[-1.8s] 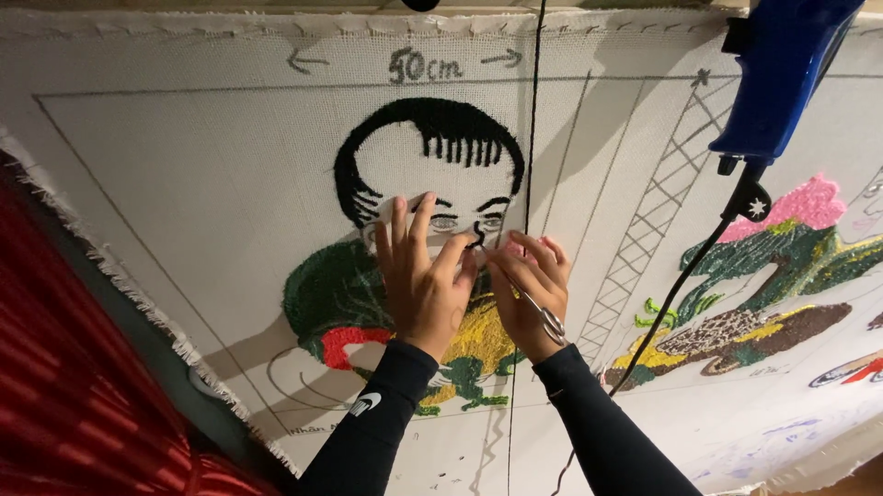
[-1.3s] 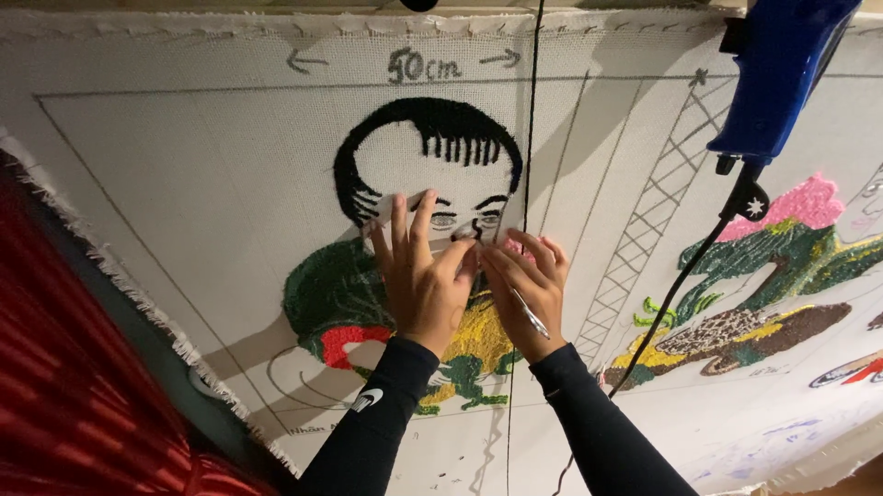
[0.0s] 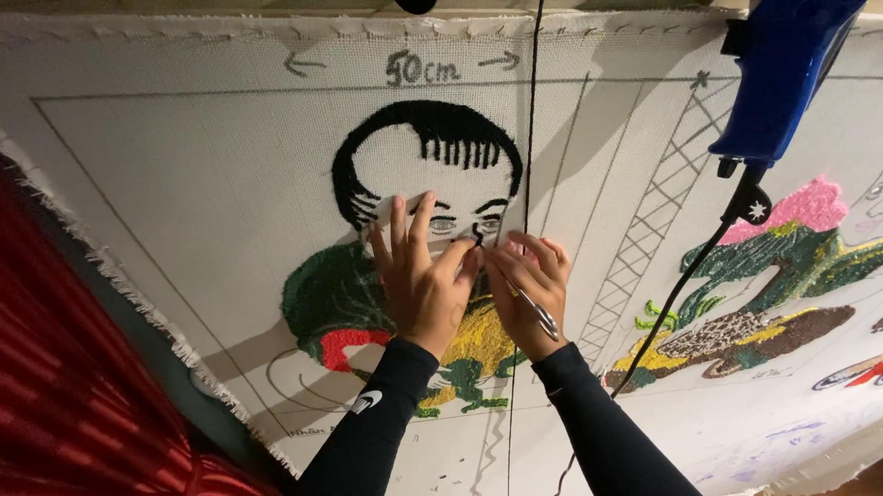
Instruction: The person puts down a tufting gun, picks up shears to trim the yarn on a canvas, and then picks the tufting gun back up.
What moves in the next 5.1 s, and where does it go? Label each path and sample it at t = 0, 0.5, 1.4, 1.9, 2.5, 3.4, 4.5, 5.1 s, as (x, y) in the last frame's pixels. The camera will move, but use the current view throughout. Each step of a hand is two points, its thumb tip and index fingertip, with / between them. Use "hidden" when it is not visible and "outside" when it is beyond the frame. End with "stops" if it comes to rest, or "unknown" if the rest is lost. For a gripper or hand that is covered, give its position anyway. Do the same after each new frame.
small silver scissors: (526, 298) (530, 301) (535, 301) (525, 294) (524, 291) (531, 296) (542, 310) (485, 299)
left hand: (473, 250)/(466, 243) (473, 250)/(466, 243) (474, 250)/(467, 243) (472, 253)/(467, 240) (474, 255)/(468, 242) (474, 252)/(467, 248) (465, 274)/(448, 242) (455, 294)/(430, 248)
right hand: (493, 264)/(489, 251) (493, 267)/(491, 257) (498, 264)/(494, 256) (491, 264)/(489, 250) (488, 260)/(487, 248) (496, 261)/(493, 250) (516, 284)/(503, 282) (488, 309)/(492, 252)

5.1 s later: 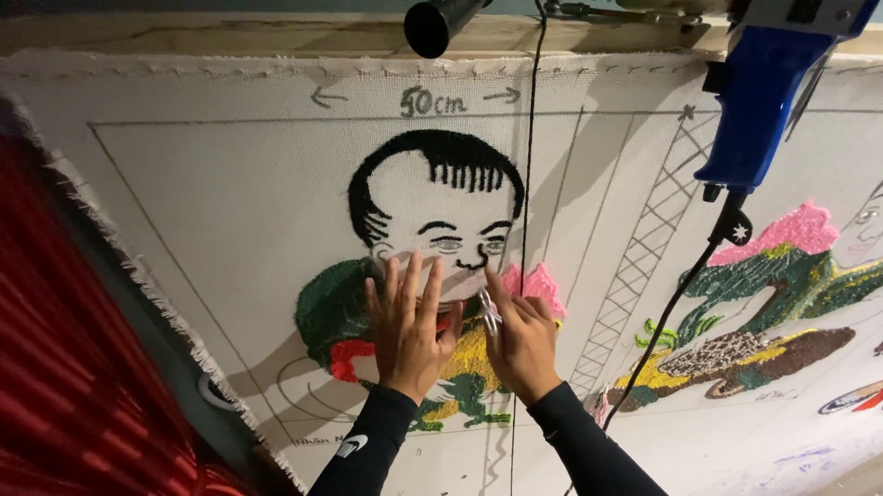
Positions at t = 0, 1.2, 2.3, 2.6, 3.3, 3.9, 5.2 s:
small silver scissors: (488, 309) (552, 355) (512, 314) stops
left hand: (459, 304)/(437, 259) (455, 300)/(435, 262) (449, 273)/(433, 238) (447, 270)/(435, 235) (444, 265)/(427, 232) (446, 262)/(427, 229) (446, 261)/(410, 222)
right hand: (491, 318)/(495, 264) (524, 319)/(512, 304) (474, 285)/(478, 269) stops

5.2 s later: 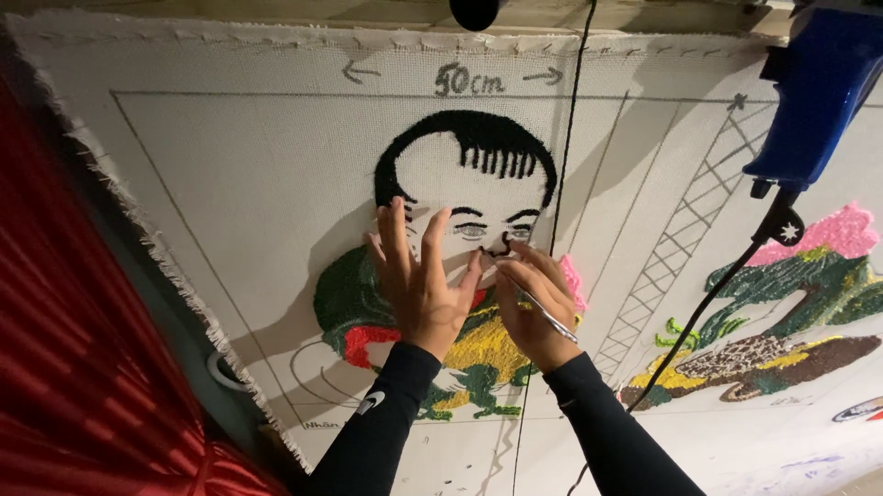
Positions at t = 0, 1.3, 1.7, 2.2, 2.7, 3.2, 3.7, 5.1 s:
small silver scissors: (538, 307) (542, 309) (540, 308) (535, 307) (543, 311) (562, 320) stops
left hand: (475, 253)/(443, 210) (477, 252)/(442, 207) (475, 252)/(442, 208) (475, 248)/(441, 206) (474, 256)/(439, 213) (474, 254)/(441, 209) (485, 255)/(443, 210) (503, 265)/(496, 259)
right hand: (502, 274)/(503, 263) (503, 278)/(505, 263) (502, 276)/(502, 263) (501, 275)/(499, 262) (505, 277)/(503, 266) (525, 285)/(525, 276) (529, 286)/(531, 277) (526, 279)/(526, 271)

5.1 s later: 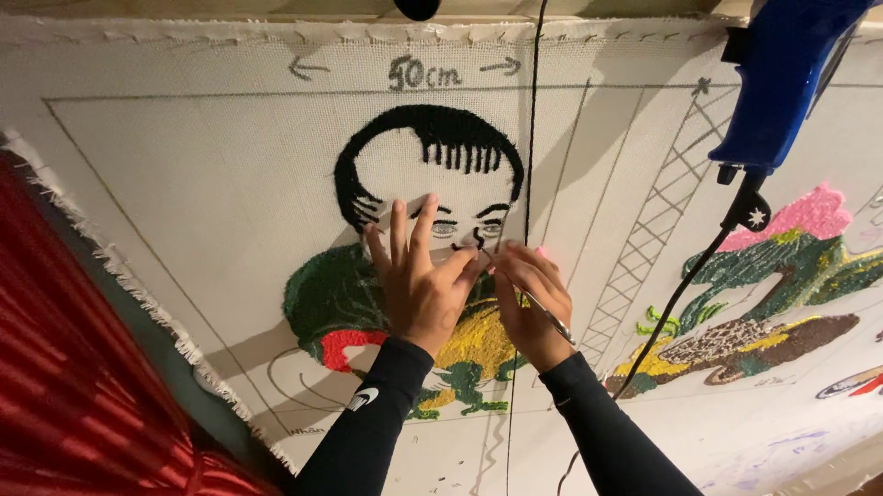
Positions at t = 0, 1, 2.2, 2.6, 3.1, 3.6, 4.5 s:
small silver scissors: (539, 306) (544, 303) (564, 291) (566, 287) (566, 284) (558, 275) (568, 280)
left hand: (477, 258)/(469, 252) (476, 254)/(469, 244) (490, 237)/(482, 230) (495, 229)/(488, 224) (496, 227)/(489, 222) (493, 229)/(490, 226) (497, 230)/(496, 218)
right hand: (499, 271)/(498, 263) (504, 271)/(503, 263) (528, 252)/(528, 239) (527, 249)/(528, 236) (525, 246)/(527, 235) (521, 244)/(523, 232) (531, 246)/(529, 234)

